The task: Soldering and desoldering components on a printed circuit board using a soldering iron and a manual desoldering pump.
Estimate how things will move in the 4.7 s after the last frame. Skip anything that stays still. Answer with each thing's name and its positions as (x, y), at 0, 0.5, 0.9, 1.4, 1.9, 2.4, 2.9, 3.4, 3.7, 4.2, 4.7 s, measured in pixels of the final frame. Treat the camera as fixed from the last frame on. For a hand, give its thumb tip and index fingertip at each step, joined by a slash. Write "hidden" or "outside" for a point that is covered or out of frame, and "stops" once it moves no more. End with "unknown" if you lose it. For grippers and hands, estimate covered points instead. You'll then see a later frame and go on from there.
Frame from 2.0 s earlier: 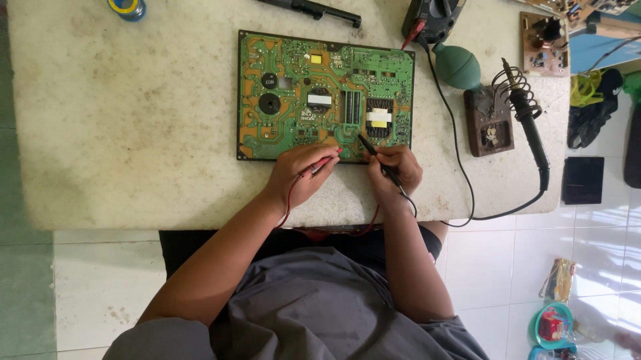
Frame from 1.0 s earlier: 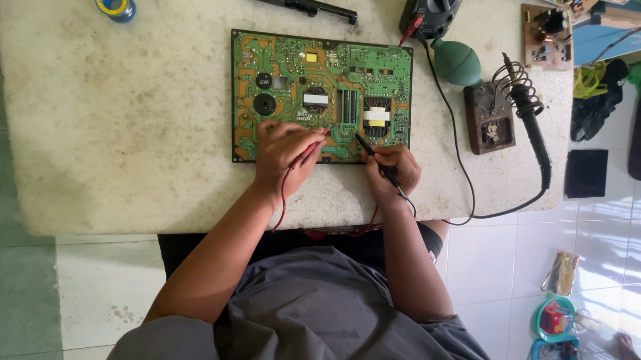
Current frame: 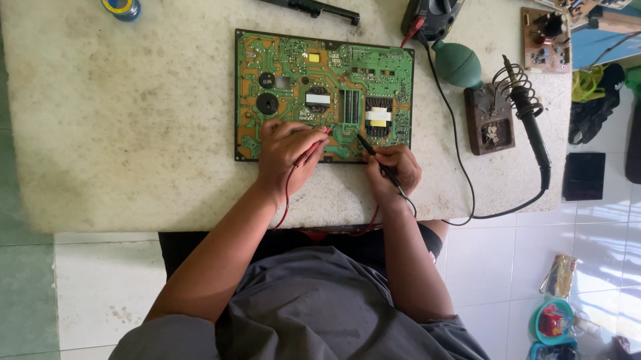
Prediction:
black multimeter probe: (379, 160) (378, 160) (378, 160) (378, 160) (378, 160) (365, 148) stops
right hand: (374, 154)/(377, 159) (374, 154)/(377, 160) (374, 153)/(378, 159) (373, 154)/(377, 160) (373, 153)/(378, 159) (361, 145)/(365, 147) (356, 145)/(357, 146) stops

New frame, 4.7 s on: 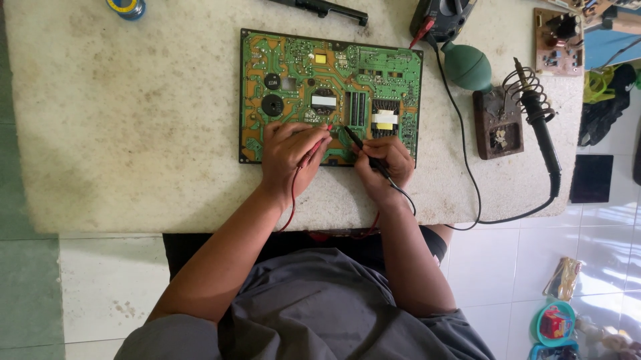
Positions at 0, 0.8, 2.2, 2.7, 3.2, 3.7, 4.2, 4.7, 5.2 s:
red multimeter probe: (314, 149) (315, 148) (312, 145) (312, 144) (311, 145) (306, 144) (306, 144) (307, 143) (300, 145)
black multimeter probe: (368, 152) (368, 152) (364, 149) (364, 148) (364, 147) (364, 148) (360, 152) (353, 152) (353, 152)
left hand: (327, 134)/(329, 133) (328, 134)/(328, 133) (325, 132)/(325, 130) (325, 132)/(324, 130) (325, 131)/(324, 130) (320, 130)/(320, 129) (320, 129)/(319, 128) (320, 129)/(320, 128) (312, 130)/(311, 132)
right hand: (362, 150)/(363, 151) (362, 148)/(364, 148) (360, 146)/(361, 145) (358, 145)/(360, 144) (357, 145)/(360, 144) (357, 145)/(360, 144) (352, 154)/(355, 153) (345, 156)/(348, 152) (347, 154)/(349, 152)

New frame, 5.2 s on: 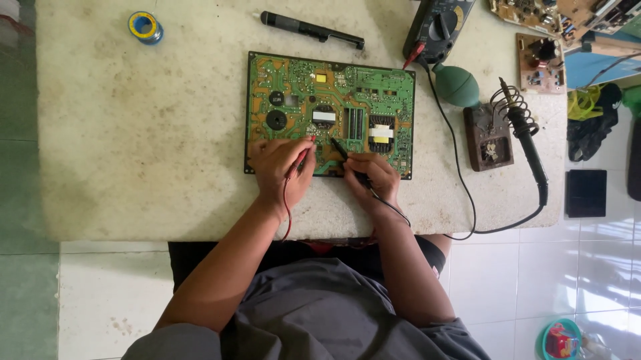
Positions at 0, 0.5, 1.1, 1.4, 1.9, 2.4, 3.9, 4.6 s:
black multimeter probe: (352, 164) (351, 163) (345, 167) (344, 165) (344, 164) (344, 164) (458, 132) (435, 107)
right hand: (345, 166)/(347, 163) (344, 166)/(348, 163) (340, 164)/(342, 163) (338, 163)/(341, 164) (339, 165)/(340, 164) (339, 164)/(340, 164) (443, 122)/(454, 126) (424, 99)/(427, 102)

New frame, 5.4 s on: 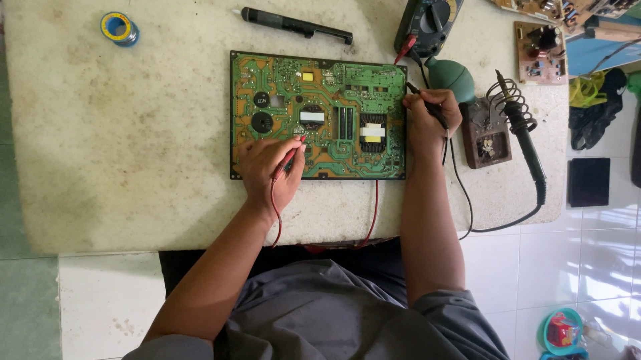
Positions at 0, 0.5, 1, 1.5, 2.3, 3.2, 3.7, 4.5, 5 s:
black multimeter probe: (429, 105) (429, 105) (428, 116) (399, 131) stops
right hand: (418, 96)/(421, 99) (419, 96)/(421, 99) (416, 107)/(420, 109) (388, 124)/(397, 132) (389, 123)/(397, 131) (385, 123)/(395, 131) (385, 123)/(394, 130) (391, 124)/(399, 131) (390, 124)/(399, 131)

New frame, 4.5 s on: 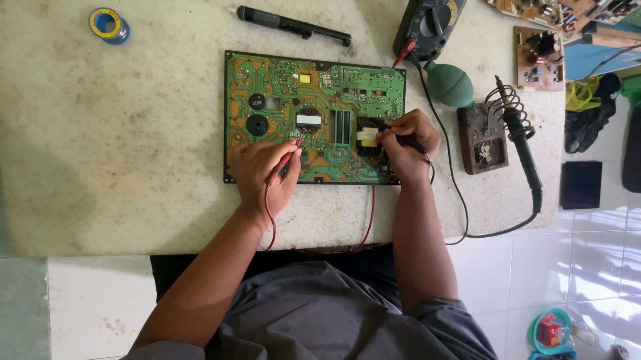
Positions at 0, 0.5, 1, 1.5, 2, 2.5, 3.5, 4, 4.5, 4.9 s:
black multimeter probe: (398, 135) (397, 135) (393, 134) (389, 136) (388, 136) (388, 135) (388, 135) (388, 135) (406, 164) (374, 186)
right hand: (389, 128)/(396, 136) (388, 128)/(396, 136) (382, 129)/(390, 134) (381, 131)/(388, 137) (383, 132)/(389, 137) (383, 132)/(389, 137) (383, 132)/(388, 136) (384, 132)/(389, 135) (396, 158)/(401, 161) (366, 181)/(375, 189)

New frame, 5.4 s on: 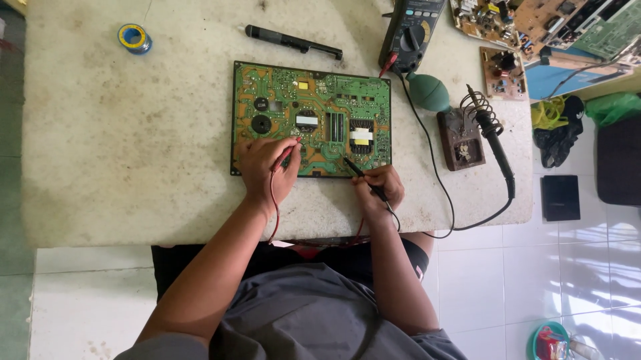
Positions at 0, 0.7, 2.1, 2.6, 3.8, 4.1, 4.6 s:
red multimeter probe: (285, 154) (285, 153) (302, 162) stops
black multimeter probe: (367, 179) (366, 179) (365, 179) (375, 188) stops
left hand: (299, 142)/(297, 142) (299, 142)/(297, 142) (312, 152)/(313, 151) stops
right hand: (362, 175)/(367, 182) (363, 175)/(368, 182) (361, 175)/(367, 182) (375, 187)/(380, 195) stops

